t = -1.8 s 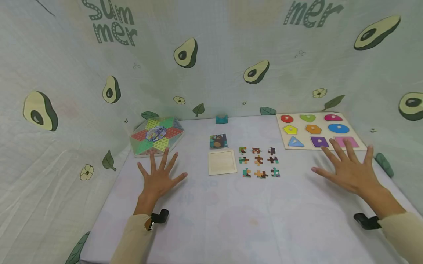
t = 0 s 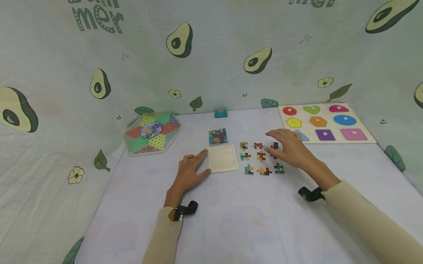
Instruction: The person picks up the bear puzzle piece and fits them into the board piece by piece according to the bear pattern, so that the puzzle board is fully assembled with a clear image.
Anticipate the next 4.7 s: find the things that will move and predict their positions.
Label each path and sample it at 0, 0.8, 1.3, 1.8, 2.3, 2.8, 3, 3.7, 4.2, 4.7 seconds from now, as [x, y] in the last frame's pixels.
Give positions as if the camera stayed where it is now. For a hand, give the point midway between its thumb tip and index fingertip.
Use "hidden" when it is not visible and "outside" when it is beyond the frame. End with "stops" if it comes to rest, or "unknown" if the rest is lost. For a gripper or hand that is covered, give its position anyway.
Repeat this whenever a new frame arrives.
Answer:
green and brown corner jigsaw piece: [244, 145] [244, 145] [244, 145] [244, 145] [242, 145] [241, 144] [240, 143] [233, 143] [227, 146] [222, 147]
right hand: [269, 143] [253, 141] [247, 143] [246, 145] [245, 146] [245, 145] [242, 145] [236, 146] [230, 147] [225, 150]

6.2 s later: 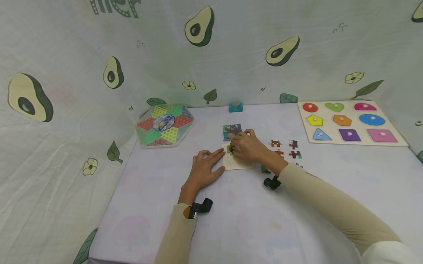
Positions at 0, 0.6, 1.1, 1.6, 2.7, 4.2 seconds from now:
reddish-brown bear face jigsaw piece: [276, 144] [276, 144] [276, 144] hidden [276, 142] [261, 138]
right hand: [234, 151] [230, 151] [234, 150] [264, 146] [279, 144] [264, 141]

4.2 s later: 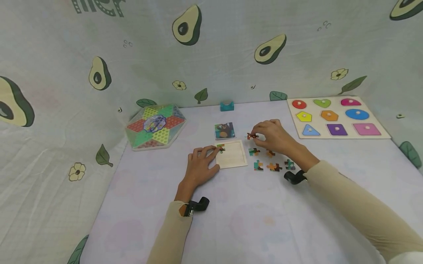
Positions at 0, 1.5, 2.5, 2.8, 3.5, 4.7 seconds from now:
reddish-brown bear face jigsaw piece: [252, 136] [232, 143] [226, 146] [226, 147] [227, 146] [230, 146]
right hand: [255, 139] [235, 145] [230, 148] [230, 149] [231, 149] [269, 138]

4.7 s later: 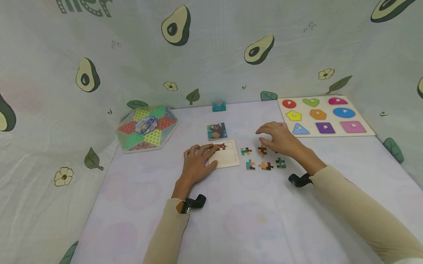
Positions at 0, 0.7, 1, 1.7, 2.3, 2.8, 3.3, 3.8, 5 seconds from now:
dark purple corner jigsaw piece: [275, 139] [275, 139] [276, 138] [274, 138] [262, 134] [249, 135] [241, 137] [233, 140] [228, 145]
right hand: [261, 137] [279, 138] [281, 139] [279, 139] [266, 136] [253, 136] [244, 139] [236, 142] [230, 147]

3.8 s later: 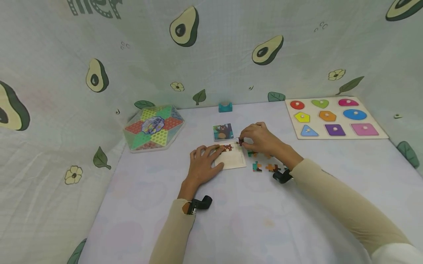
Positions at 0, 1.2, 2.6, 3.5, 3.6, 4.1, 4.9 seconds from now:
left hand: [224, 155] [224, 154] [231, 152] [233, 153] [233, 153] [235, 158] [233, 158]
right hand: [243, 143] [237, 148] [239, 148] [257, 144] [262, 144] [279, 149] [259, 153]

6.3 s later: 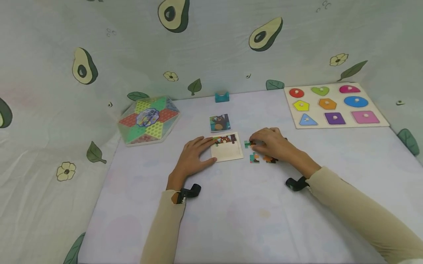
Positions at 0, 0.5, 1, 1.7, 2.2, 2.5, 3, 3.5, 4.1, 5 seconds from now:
teal and brown edge jigsaw piece: [249, 144] [251, 142] [238, 141] [222, 143] [218, 147] stops
right hand: [253, 146] [255, 144] [241, 142] [226, 145] [220, 149] [219, 149] [224, 147] [255, 139] [273, 145] [270, 144]

